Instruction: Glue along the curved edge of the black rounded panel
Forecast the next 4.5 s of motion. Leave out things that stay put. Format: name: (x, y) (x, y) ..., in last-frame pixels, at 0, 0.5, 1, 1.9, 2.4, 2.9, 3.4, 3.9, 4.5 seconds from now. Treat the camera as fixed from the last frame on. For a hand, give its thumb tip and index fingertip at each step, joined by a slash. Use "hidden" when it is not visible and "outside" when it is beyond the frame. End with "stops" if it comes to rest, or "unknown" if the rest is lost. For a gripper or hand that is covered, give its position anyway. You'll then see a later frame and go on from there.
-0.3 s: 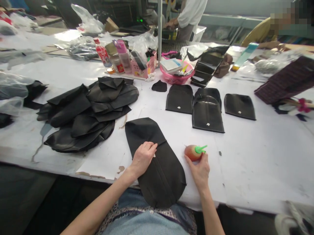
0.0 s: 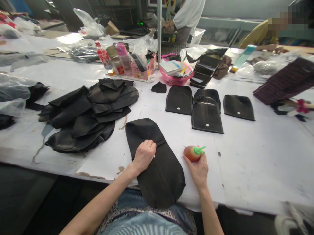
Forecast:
black rounded leather panel: (158, 165) (157, 169) (154, 157) (155, 155) (155, 154) stops
amber glue bottle with green nozzle: (192, 153) (194, 154) (193, 154) (188, 156) (201, 159) (196, 156) (194, 146) (188, 142) (185, 141)
left hand: (155, 146)/(155, 149) (160, 134)/(160, 135) (162, 135)/(164, 134) (165, 154)/(166, 139) (165, 156)/(168, 137) (167, 152)/(168, 137) (166, 147)/(167, 138) stops
right hand: (185, 155)/(197, 150) (187, 156)/(197, 152) (186, 156)/(196, 150) (182, 159)/(191, 150) (202, 158)/(202, 153) (192, 156)/(198, 150) (190, 148)/(202, 139) (184, 145)/(192, 134) (183, 143)/(187, 134)

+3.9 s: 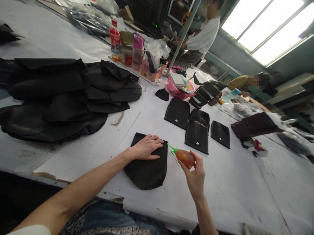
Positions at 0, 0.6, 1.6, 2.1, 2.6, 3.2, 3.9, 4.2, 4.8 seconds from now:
amber glue bottle with green nozzle: (184, 158) (183, 156) (184, 158) (185, 167) (185, 174) (187, 176) (187, 185) (187, 186) (187, 192)
left hand: (160, 158)/(162, 148) (160, 157)/(163, 147) (160, 157)/(162, 147) (160, 157)/(162, 147) (159, 157)/(162, 147) (160, 185)/(164, 174) (159, 184)/(160, 180) (159, 182)/(161, 178) (159, 182)/(158, 179)
right hand: (181, 160)/(190, 151) (180, 158)/(187, 150) (180, 159)/(187, 150) (181, 168)/(188, 159) (182, 176)/(189, 166) (184, 177)/(190, 168) (185, 187)/(192, 177) (184, 188)/(191, 178) (184, 194)/(192, 183)

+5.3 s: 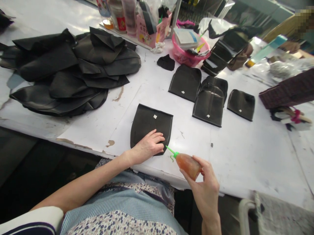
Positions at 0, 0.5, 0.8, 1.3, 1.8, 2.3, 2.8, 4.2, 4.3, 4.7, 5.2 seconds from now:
amber glue bottle with green nozzle: (187, 165) (186, 170) (185, 171) (189, 163) (190, 155) (190, 145) (200, 141) (183, 170) (184, 172) (189, 171) (190, 161)
left hand: (163, 150)/(160, 150) (161, 150)/(160, 150) (161, 150)/(160, 150) (160, 149)/(160, 150) (161, 149)/(161, 150) (161, 149)/(161, 150) (163, 147)/(164, 147) (166, 143)/(164, 143) stops
right hand: (185, 167)/(193, 157) (184, 173)/(192, 163) (183, 174)/(191, 163) (186, 166)/(195, 157) (187, 158)/(196, 150) (187, 147)/(197, 140) (203, 141)/(203, 134) (182, 173)/(192, 165) (183, 174)/(191, 166) (185, 175)/(198, 165) (186, 165)/(195, 154)

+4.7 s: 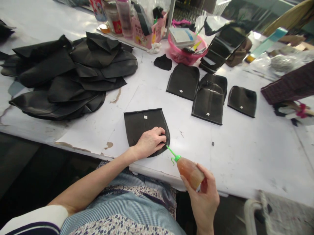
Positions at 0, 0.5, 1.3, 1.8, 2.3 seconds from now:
amber glue bottle with green nozzle: (189, 172) (189, 161) (191, 163) (188, 166) (184, 170)
left hand: (163, 143)/(163, 143) (163, 143)/(163, 143) (165, 140)/(165, 139) (166, 140)/(166, 139) (156, 149)/(161, 142)
right hand: (185, 175)/(198, 165) (186, 165)/(195, 153) (188, 167)/(198, 156) (185, 170)/(195, 160) (181, 175)/(191, 162)

